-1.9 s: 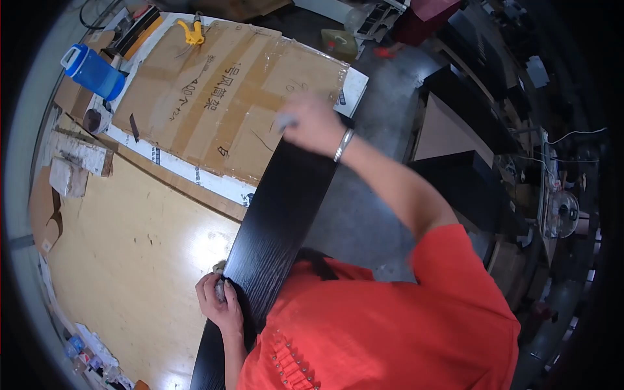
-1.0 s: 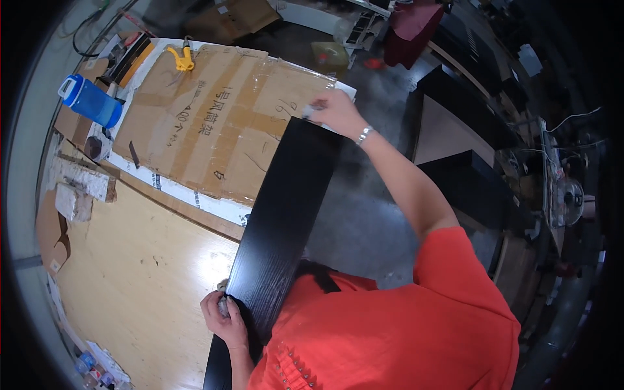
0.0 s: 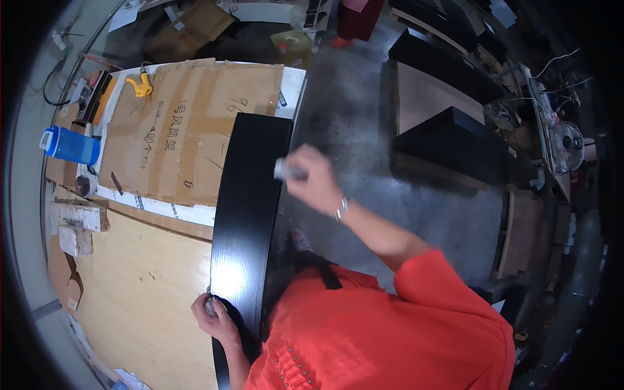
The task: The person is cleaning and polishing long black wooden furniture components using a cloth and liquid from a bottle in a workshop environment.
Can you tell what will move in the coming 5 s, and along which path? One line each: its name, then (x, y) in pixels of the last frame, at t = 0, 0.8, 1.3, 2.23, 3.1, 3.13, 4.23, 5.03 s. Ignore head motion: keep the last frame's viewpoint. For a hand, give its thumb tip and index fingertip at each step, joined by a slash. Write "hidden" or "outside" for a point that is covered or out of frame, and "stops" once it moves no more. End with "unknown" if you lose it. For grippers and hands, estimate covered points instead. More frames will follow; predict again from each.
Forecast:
small folded grey sandpaper: (287, 171) (282, 177) (261, 280) (252, 389) (258, 362) (260, 362) outside outside
stained white cloth: (211, 305) (210, 303) (196, 329) (218, 387) (216, 383) (215, 382) outside outside
left hand: (212, 301)/(206, 295) (213, 299)/(208, 294) (195, 327)/(186, 322) (217, 385)/(212, 383) (217, 381)/(211, 378) (217, 381)/(212, 378) outside outside
right hand: (291, 177)/(290, 165) (286, 184)/(286, 171) (269, 284)/(264, 281) outside (264, 359)/(256, 359) (264, 360)/(257, 360) outside outside

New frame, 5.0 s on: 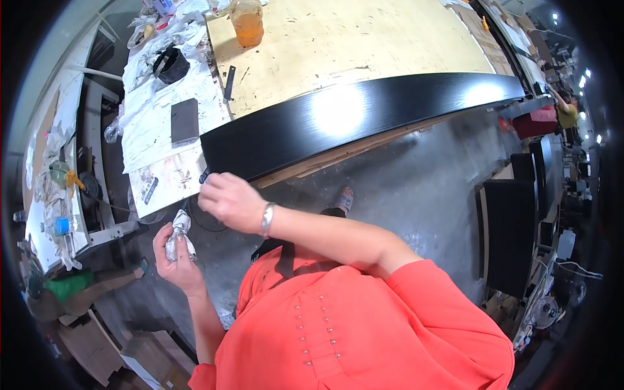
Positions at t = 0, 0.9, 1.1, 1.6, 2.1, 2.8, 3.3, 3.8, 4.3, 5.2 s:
small folded grey sandpaper: (205, 179) (384, 133) (366, 137) (216, 207) (169, 139) (145, 154) stops
stained white cloth: (180, 237) (193, 208) (186, 209) (167, 236) (180, 252) (283, 138) (391, 119) (389, 109) (470, 107) (444, 103)
left hand: (178, 237)/(171, 227) (188, 210)/(184, 198) (183, 210)/(178, 198) (164, 236)/(158, 227) (178, 252)/(173, 244) (208, 137)/(213, 126) (247, 122)/(246, 109) (240, 126)/(239, 114) (226, 131)/(226, 118) (452, 125)/(460, 108)
right hand: (218, 207)/(217, 205) (385, 139)/(391, 129) (364, 145)/(370, 136) (225, 206)/(215, 196) (164, 139)/(171, 133) (298, 117)/(292, 98) (390, 127)/(389, 127) (387, 114)/(394, 112) (466, 105)/(474, 106) (459, 83)/(464, 74)

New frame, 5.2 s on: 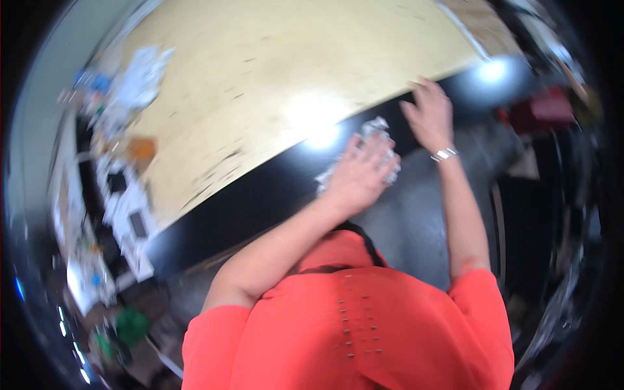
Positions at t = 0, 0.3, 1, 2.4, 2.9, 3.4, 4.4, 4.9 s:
stained white cloth: (363, 156) (205, 256) (211, 237) (183, 242) (229, 201) (281, 194) (359, 109) (257, 174)
left hand: (378, 186)/(391, 159) (214, 264)/(207, 252) (217, 243)/(203, 234) (179, 242)/(170, 231) (239, 187)/(206, 193) (271, 193)/(260, 187) (267, 246)/(265, 241) (229, 223)/(231, 217)
right hand: (406, 103)/(415, 85) (422, 105)/(427, 87) (330, 134)/(326, 125) (339, 123)/(339, 116) (314, 100)/(317, 96) (292, 104)/(284, 98) (381, 129)/(362, 114) (287, 187)/(266, 175)

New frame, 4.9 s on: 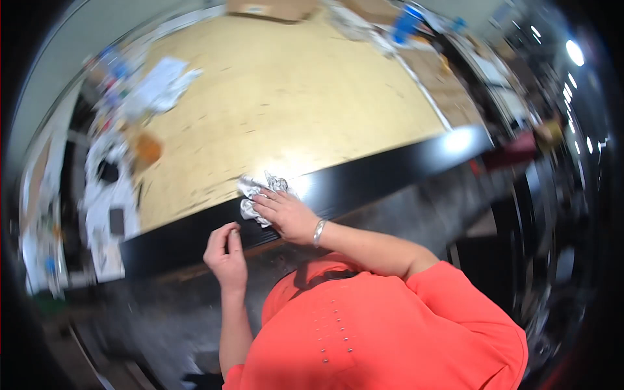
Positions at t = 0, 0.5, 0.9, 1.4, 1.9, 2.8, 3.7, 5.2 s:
stained white cloth: (261, 198) (364, 171) (474, 143) (480, 131) (488, 131) (470, 150) (410, 147) (203, 218)
plastic bottle of orange liquid: (143, 144) (143, 144) (143, 144) (143, 144) (143, 144) (143, 144) (143, 144) (155, 136)
left hand: (234, 232)/(237, 227) (345, 180)/(346, 162) (334, 187)/(330, 169) (324, 189)/(311, 175) (323, 190)/(303, 178) (323, 186)/(304, 174) (404, 159)/(402, 155) (188, 218)/(184, 209)
right hand: (285, 213)/(269, 200) (361, 188)/(356, 170) (462, 138)/(461, 134) (472, 133)/(471, 129) (485, 136)/(484, 132) (471, 164)/(470, 154) (414, 124)/(399, 126) (159, 148)/(155, 124)

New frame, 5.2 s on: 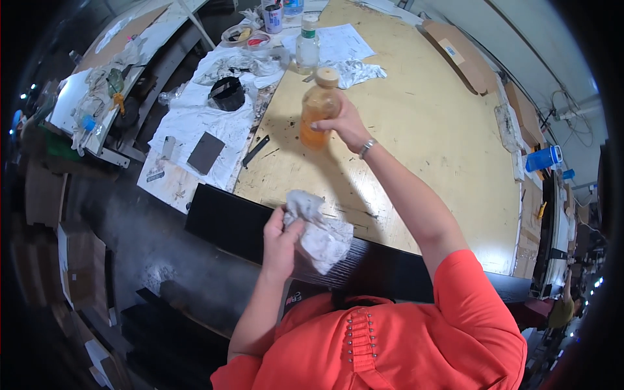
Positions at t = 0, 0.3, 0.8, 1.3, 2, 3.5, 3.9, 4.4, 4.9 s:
stained white cloth: (318, 231) (317, 222) (346, 222) (343, 224) (327, 214) (396, 236) (465, 276) (514, 288) (509, 285)
plastic bottle of orange liquid: (319, 111) (358, 164) (405, 190) (396, 189) (359, 173) (296, 89) stops
left hand: (302, 221)/(302, 207) (306, 205)/(296, 176) (333, 200)/(340, 185) (330, 195)/(336, 182) (315, 191)/(314, 171) (398, 223)/(404, 205) (471, 270)/(476, 257) (513, 287)/(519, 285) (502, 294)/(506, 298)
right hand: (313, 126)/(319, 95) (368, 187)/(364, 147) (407, 199)/(399, 175) (401, 196)/(392, 175) (373, 191)/(367, 157) (466, 220)/(472, 212) (491, 313)/(495, 310) (506, 305)/(511, 296) (503, 304)/(509, 295)

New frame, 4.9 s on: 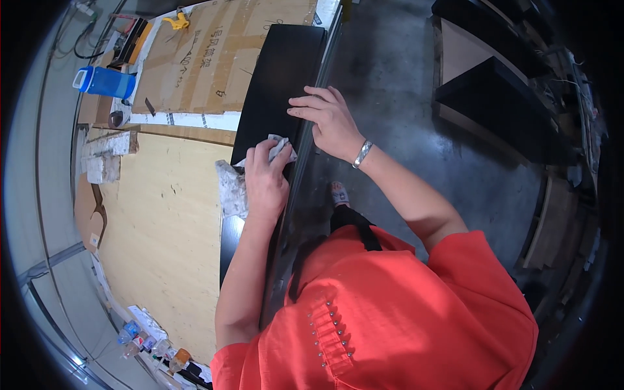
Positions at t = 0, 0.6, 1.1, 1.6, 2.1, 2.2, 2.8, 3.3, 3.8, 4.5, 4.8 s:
stained white cloth: (249, 172) (248, 161) (245, 164) (266, 129) (233, 179) (208, 243) (283, 349) (285, 363) (266, 384) (256, 385) (252, 374)
long black wooden board: (253, 195) (253, 195) (253, 195) (253, 195) (253, 195) (253, 195) (266, 274) (267, 303) (255, 334) stops
left hand: (274, 173)/(286, 151) (276, 163)/(287, 139) (268, 181)/(280, 156) (272, 141)/(283, 117) (230, 182)/(236, 171) (202, 247)/(211, 240) (279, 346)/(287, 345) (277, 354)/(283, 353) (258, 371)/(254, 373) (248, 374)/(247, 375) (248, 371)/(245, 368)
right hand: (318, 121)/(294, 113) (317, 120)/(292, 114) (316, 120)/(294, 113) (285, 218)/(271, 211) (284, 220)/(271, 215) (284, 226)/(266, 219) (268, 308)/(231, 309) (283, 299)/(244, 303) (281, 295)/(241, 298) (279, 308)/(241, 301) (277, 308)/(242, 301)

